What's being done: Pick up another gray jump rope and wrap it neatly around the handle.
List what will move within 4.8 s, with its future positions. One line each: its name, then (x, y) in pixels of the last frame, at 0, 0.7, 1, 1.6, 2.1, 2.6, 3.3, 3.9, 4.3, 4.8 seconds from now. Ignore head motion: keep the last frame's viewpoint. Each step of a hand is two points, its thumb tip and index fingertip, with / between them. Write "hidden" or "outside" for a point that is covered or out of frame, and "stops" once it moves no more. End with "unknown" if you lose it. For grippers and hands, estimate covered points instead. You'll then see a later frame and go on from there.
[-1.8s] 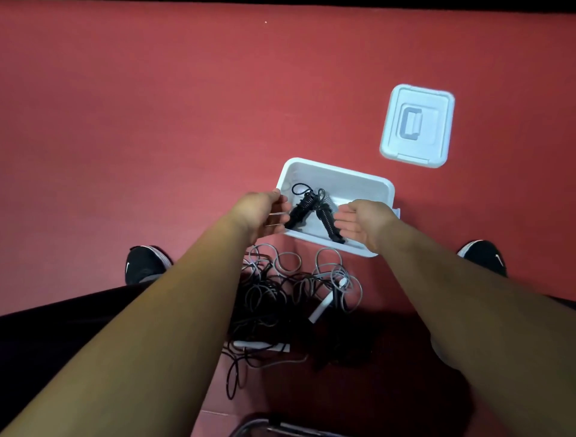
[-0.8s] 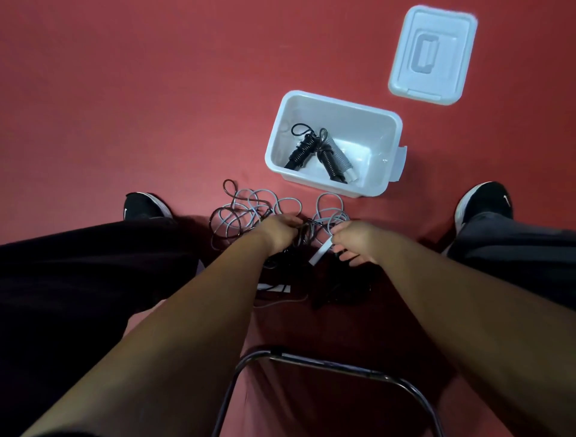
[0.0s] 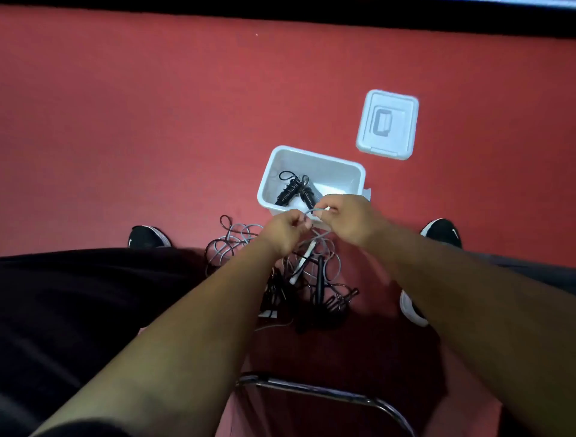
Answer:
gray jump rope with white handles: (311, 236) (326, 170) (334, 112) (299, 136) (299, 132) (336, 148) (339, 146) (312, 139) (332, 134) (391, 96)
left hand: (309, 225)/(304, 232) (321, 190)/(329, 182) (350, 109)/(349, 98) outside outside/(271, 7) (303, 155)/(347, 144) (346, 118)/(353, 115) (296, 58)/(300, 61) (303, 58)/(308, 60) (322, 183)/(348, 175)
right hand: (318, 212)/(317, 216) (369, 21)/(351, 23) outside/(399, 7) (287, 168)/(277, 148) (278, 140)/(280, 138) (351, 69)/(349, 87) (401, 82)/(358, 127) (325, 138)/(316, 137) (317, 144)/(318, 143) (374, 62)/(371, 63)

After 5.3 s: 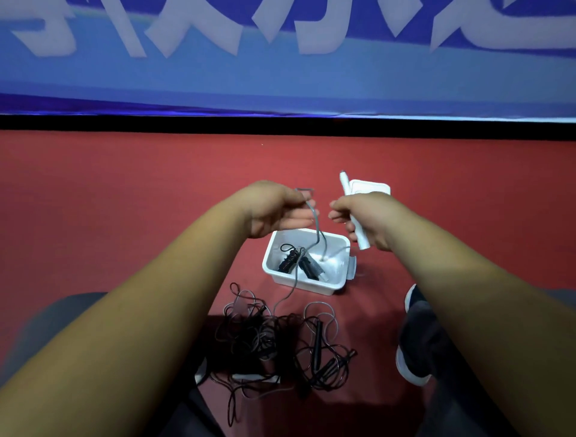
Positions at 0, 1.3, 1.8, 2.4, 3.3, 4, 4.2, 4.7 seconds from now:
gray jump rope with white handles: (319, 230) (338, 174) (328, 217) (337, 215) (329, 224) (353, 203) (361, 203) (331, 229)
left hand: (306, 199)/(311, 200) (293, 237)/(293, 246) (295, 177)/(301, 180) (277, 206)/(291, 202) (289, 177)/(298, 181) (292, 244)/(310, 246) (291, 253)/(301, 259) (301, 194)/(309, 194)
right hand: (331, 208)/(332, 213) (347, 158)/(348, 165) (312, 229)/(299, 226) (312, 196)/(309, 200) (312, 232)/(303, 232) (337, 180)/(333, 184) (355, 171)/(351, 176) (315, 241)/(305, 238)

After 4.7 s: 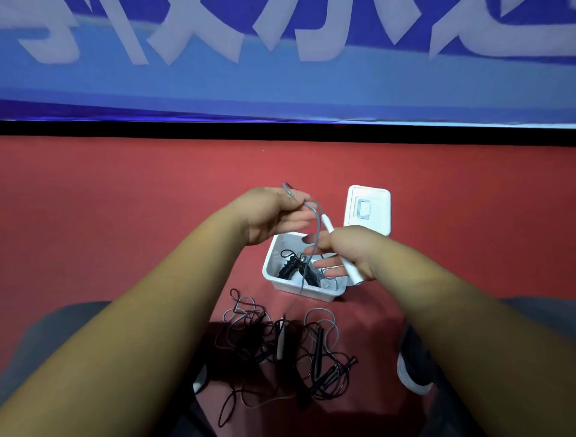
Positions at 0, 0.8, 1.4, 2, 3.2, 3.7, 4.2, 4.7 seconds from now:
gray jump rope with white handles: (331, 236) (341, 216) (350, 229) (331, 235) (318, 204) (321, 192) (325, 189) (329, 187)
left hand: (301, 201)/(310, 201) (289, 209)/(299, 212) (308, 221)/(320, 221) (261, 188)/(270, 192) (296, 188)/(308, 182) (299, 183)/(300, 184) (307, 169)/(311, 175) (302, 154)/(305, 168)
right hand: (316, 248)/(306, 245) (324, 194)/(320, 195) (343, 201)/(332, 204) (306, 218)/(306, 233) (310, 228)/(325, 221) (311, 203)/(324, 211) (316, 210)/(312, 200) (310, 196)/(310, 201)

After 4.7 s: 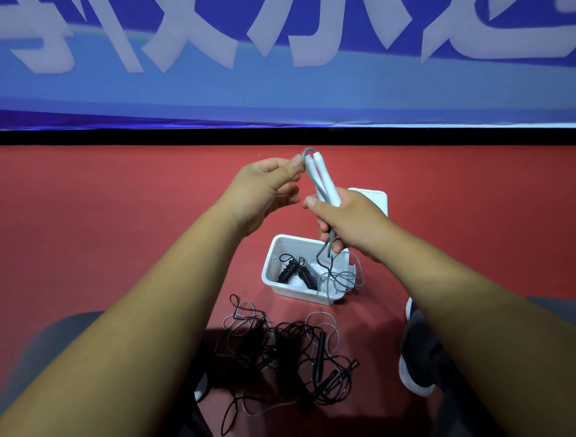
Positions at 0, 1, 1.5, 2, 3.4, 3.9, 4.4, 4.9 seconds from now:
gray jump rope with white handles: (327, 192) (349, 183) (307, 243) (320, 246) (347, 191) (349, 190) (354, 190) (322, 204)
left hand: (299, 160)/(302, 173) (299, 197)/(293, 205) (303, 213)/(310, 201) (310, 221)/(311, 212) (282, 205)/(291, 199) (304, 210)/(306, 215) (309, 205)/(310, 216) (312, 165)/(311, 192)
right hand: (308, 201)/(308, 206) (331, 174)/(328, 180) (309, 296)/(302, 279) (324, 281)/(318, 273) (335, 184)/(344, 189) (338, 184)/(346, 195) (343, 183)/(354, 189) (311, 214)/(318, 215)

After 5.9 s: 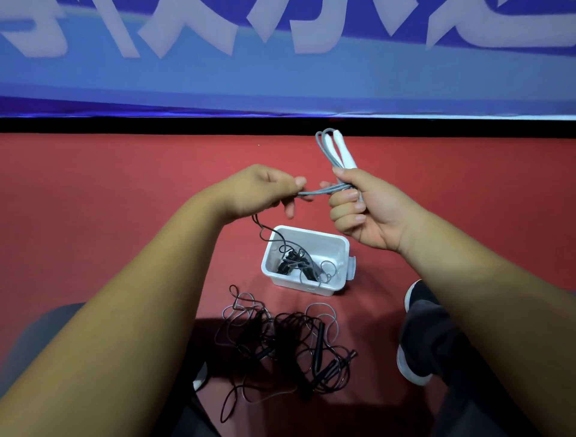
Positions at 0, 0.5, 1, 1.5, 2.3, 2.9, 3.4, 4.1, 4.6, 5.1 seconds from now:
gray jump rope with white handles: (342, 178) (324, 188) (305, 233) (309, 244) (328, 197) (339, 189) (351, 185) (328, 189) (309, 235) (311, 242)
left hand: (306, 177)/(306, 203) (297, 209)/(305, 203) (307, 213)/(315, 207) (307, 211)/(314, 200) (289, 210)/(294, 193) (291, 226)/(304, 215) (307, 175)/(315, 182) (291, 214)/(291, 214) (297, 209)/(304, 205) (301, 210)/(312, 203)
right hand: (331, 171)/(326, 185) (321, 199)/(300, 220) (312, 266)/(321, 265) (317, 276)/(322, 275) (316, 212)/(323, 217) (334, 177)/(336, 199) (347, 183)/(349, 191) (325, 200)/(335, 205) (317, 256)/(292, 259) (314, 264)/(315, 259)

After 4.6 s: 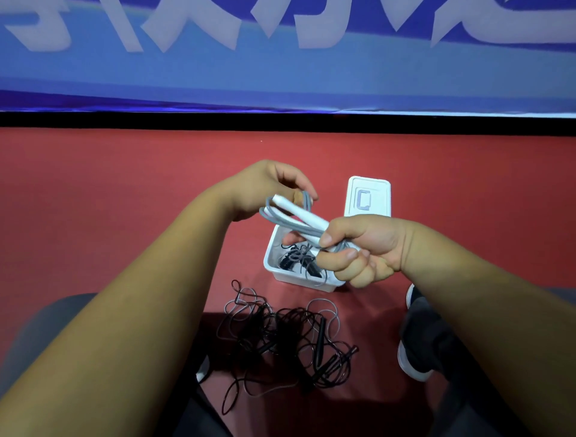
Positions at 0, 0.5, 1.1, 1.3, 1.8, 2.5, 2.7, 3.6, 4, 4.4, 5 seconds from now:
gray jump rope with white handles: (312, 229) (314, 236) (338, 184) (349, 181) (344, 182) (333, 187) (318, 201) (324, 214) (336, 192) (345, 191) (350, 185)
left hand: (300, 203)/(308, 199) (305, 204)/(316, 198) (309, 202)/(304, 207) (318, 190)/(316, 192) (308, 210)/(301, 209) (301, 210)/(303, 209) (295, 197)/(303, 195) (307, 189)/(317, 186) (300, 207)/(308, 197) (319, 205)/(313, 207) (310, 219)/(315, 213)
right hand: (320, 249)/(296, 252) (316, 258)/(318, 253) (334, 163)/(334, 196) (347, 163)/(343, 191) (341, 177)/(342, 188) (330, 188)/(337, 198) (320, 213)/(317, 218) (317, 225)/(320, 224) (326, 186)/(336, 200) (341, 175)/(338, 198) (349, 178)/(348, 190)

